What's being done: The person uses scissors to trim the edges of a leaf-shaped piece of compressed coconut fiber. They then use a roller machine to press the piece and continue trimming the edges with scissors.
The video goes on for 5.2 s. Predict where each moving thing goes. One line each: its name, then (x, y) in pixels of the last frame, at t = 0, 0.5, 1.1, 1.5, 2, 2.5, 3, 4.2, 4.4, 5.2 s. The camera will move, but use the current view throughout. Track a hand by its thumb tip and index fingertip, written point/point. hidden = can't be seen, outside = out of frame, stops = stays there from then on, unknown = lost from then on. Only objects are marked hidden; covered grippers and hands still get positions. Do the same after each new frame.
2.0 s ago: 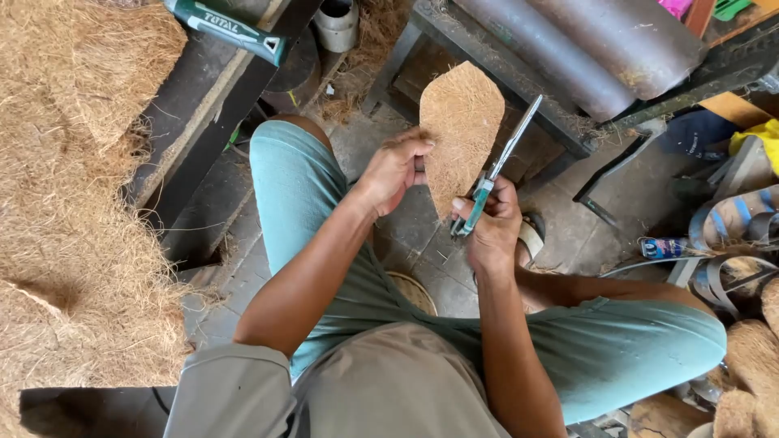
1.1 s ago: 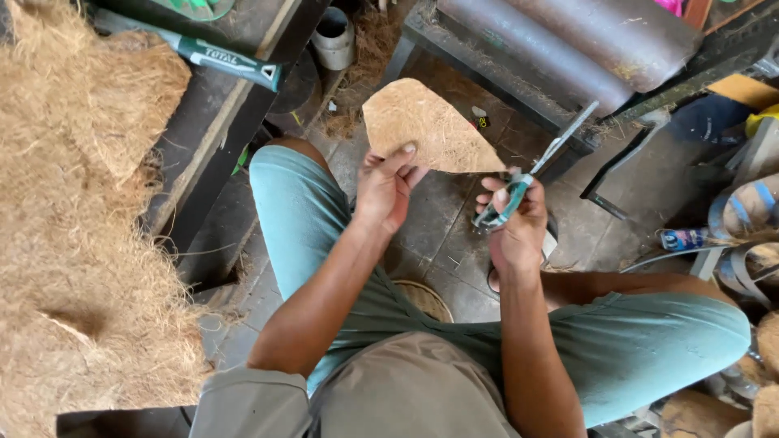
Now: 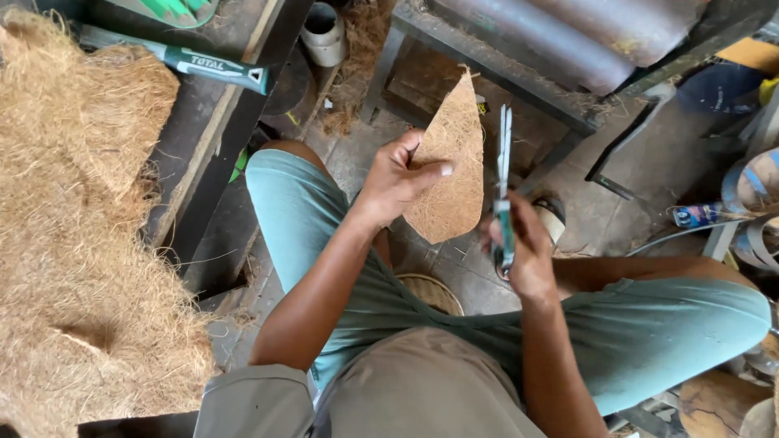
teal-handled scissors: (503, 195) (491, 215) (488, 214) (486, 214) (489, 211) (485, 213) (491, 207) (497, 204) (500, 202) (206, 164)
leaf-shaped coconut fiber piece: (450, 164) (456, 169) (450, 169) (449, 170) (452, 175) (450, 177) (453, 186) (459, 201) (457, 202) (104, 243)
left hand: (452, 173)/(447, 145) (457, 169)/(454, 148) (455, 183)/(450, 159) (460, 180)/(453, 155) (466, 185)/(462, 162) (467, 182)/(461, 159) (455, 195)/(454, 174) (479, 207)/(478, 190) (472, 205)/(474, 185) (67, 288)/(32, 282)
right hand: (492, 224)/(496, 194) (482, 242)/(485, 210) (479, 240)/(479, 209) (477, 240)/(481, 213) (481, 235)/(481, 208) (475, 239)/(480, 212) (484, 234)/(484, 206) (488, 225)/(492, 200) (488, 225)/(495, 203) (243, 186)/(209, 159)

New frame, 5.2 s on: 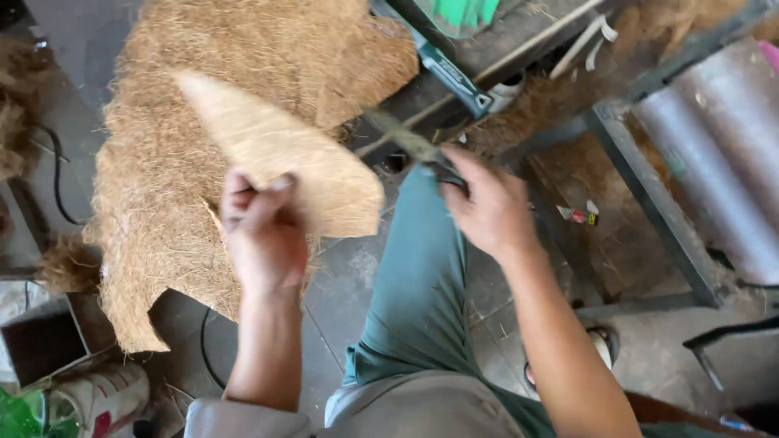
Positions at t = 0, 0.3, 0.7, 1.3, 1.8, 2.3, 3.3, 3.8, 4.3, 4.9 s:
teal-handled scissors: (420, 148) (273, 150) (311, 155) stops
leaf-shaped coconut fiber piece: (292, 158) (181, 199) (271, 165) stops
leaf-shaped coconut fiber piece: (363, 71) (363, 71) (386, 65) (651, 232) (669, 253) (670, 223) hidden hidden (679, 214) (670, 225)
black metal crank handle of the roller machine: (696, 344) (696, 344) (696, 344) (696, 344) (696, 344) (707, 358) hidden hidden hidden (731, 370)
left hand: (282, 185)/(264, 165) (191, 220)/(163, 205) (235, 171)/(214, 151) (532, 208)/(527, 162) (659, 264)/(657, 238) (664, 228)/(662, 205) (670, 195)/(656, 161) (666, 187)/(661, 167) (707, 198)/(679, 178) (655, 226)/(646, 212)
right hand: (444, 184)/(442, 150) (294, 154)/(292, 158) (358, 93)/(329, 82) (689, 239)/(704, 226) (708, 356)/(752, 348) (691, 367)/(707, 367) unknown

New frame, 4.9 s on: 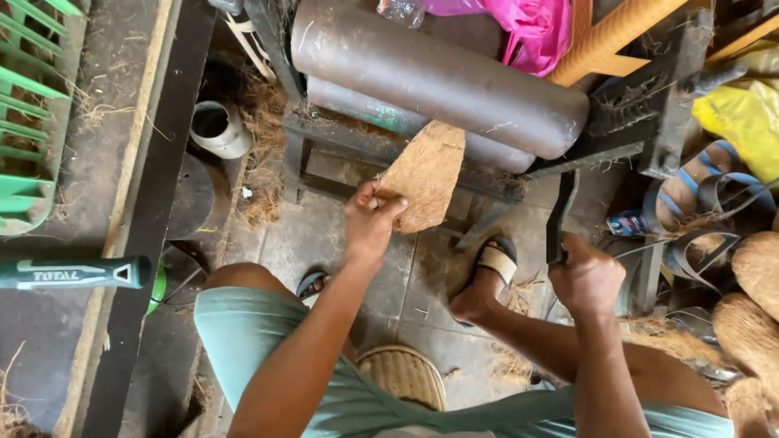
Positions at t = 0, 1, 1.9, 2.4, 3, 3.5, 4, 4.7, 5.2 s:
leaf-shaped coconut fiber piece: outside outside outside outside outside outside outside outside (76, 393)
leaf-shaped coconut fiber piece: (425, 174) (424, 181) hidden hidden (436, 165) (406, 229) outside outside outside
black metal crank handle of the roller machine: (555, 253) (521, 230) hidden hidden (583, 232) (520, 211) (512, 221) stops
left hand: (406, 199)/(394, 187) (410, 216)/(398, 200) (400, 186)/(379, 167) (401, 181)/(388, 161) (414, 183)/(398, 156) (387, 254)/(377, 248) outside outside outside
right hand: (564, 253)/(564, 248) (522, 243)/(527, 246) unknown

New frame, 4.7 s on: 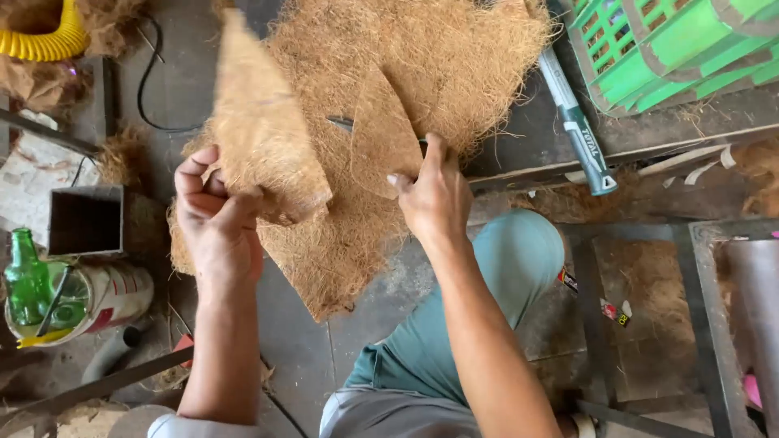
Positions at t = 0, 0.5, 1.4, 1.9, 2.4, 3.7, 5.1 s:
leaf-shaped coconut fiber piece: (383, 136) (691, 230) outside outside outside outside outside
leaf-shaped coconut fiber piece: (265, 134) (495, 199) outside outside outside outside outside
left hand: (255, 192)/(216, 160) (473, 175)/(486, 121) outside outside outside outside outside
right hand: (398, 176)/(432, 138) (684, 283)/(680, 260) outside unknown

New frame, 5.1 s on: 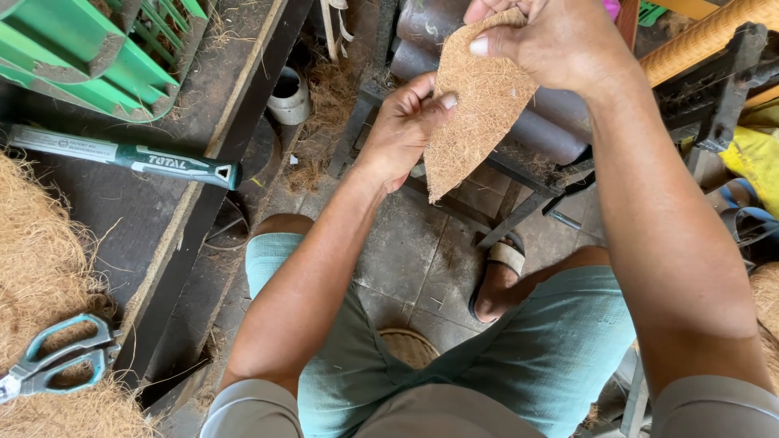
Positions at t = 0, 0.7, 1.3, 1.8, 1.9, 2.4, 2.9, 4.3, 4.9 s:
leaf-shaped coconut fiber piece: (477, 103) (475, 105) (472, 127) (471, 123) (470, 122) (471, 121) (472, 120) (473, 105) (487, 128)
leaf-shaped coconut fiber piece: (469, 97) (450, 53) (455, 63) (454, 57) (453, 56) (458, 51) hidden (463, 48) (480, 65)
left hand: (455, 107)/(457, 71) (437, 98)/(443, 75) (430, 98)/(434, 76) (435, 106)/(448, 83) (436, 104)/(452, 84) (444, 104)/(456, 85) (438, 99)/(445, 83) (443, 108)/(443, 86) (444, 108)/(453, 115)
right hand: (474, 46)/(470, 23) (479, 39)/(478, 35) (478, 67)/(486, 71) (473, 64)/(474, 61) (473, 64)/(472, 60) (476, 59)/(474, 59) (475, 59)/(474, 54) (490, 108)/(522, 64) (514, 116)/(520, 94)

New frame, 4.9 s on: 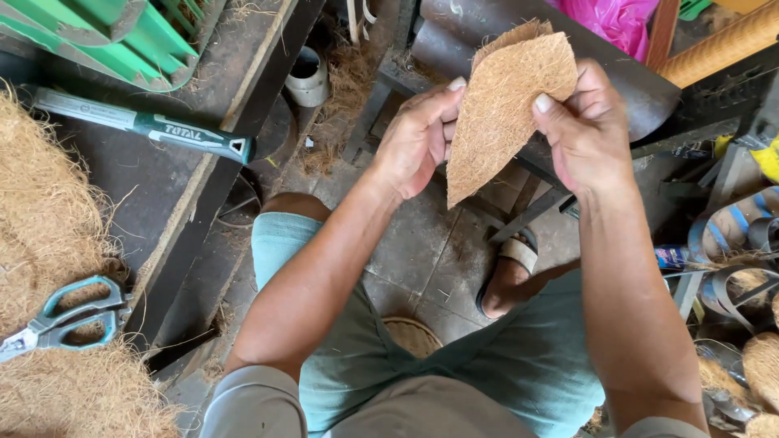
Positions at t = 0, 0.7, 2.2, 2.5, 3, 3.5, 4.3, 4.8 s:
leaf-shaped coconut fiber piece: (505, 112) (490, 127) (480, 131) (480, 129) (483, 128) (514, 108) (512, 108) (509, 113)
leaf-shaped coconut fiber piece: (502, 44) (485, 62) (465, 72) (463, 73) (455, 76) (479, 65) stops
left hand: (461, 88)/(470, 97) (454, 81)/(458, 85) (443, 80)/(454, 87) (441, 81)/(453, 85) (428, 78)/(439, 70) (462, 111)/(474, 105) (476, 125)/(475, 106) (479, 125)/(485, 113)
right hand: (534, 100)/(543, 78) (521, 122)/(524, 97) (511, 117)/(508, 99) (513, 116)/(529, 123) (515, 110)/(524, 105) (551, 82)/(559, 101) (550, 87)/(558, 117) (546, 87)/(554, 109)

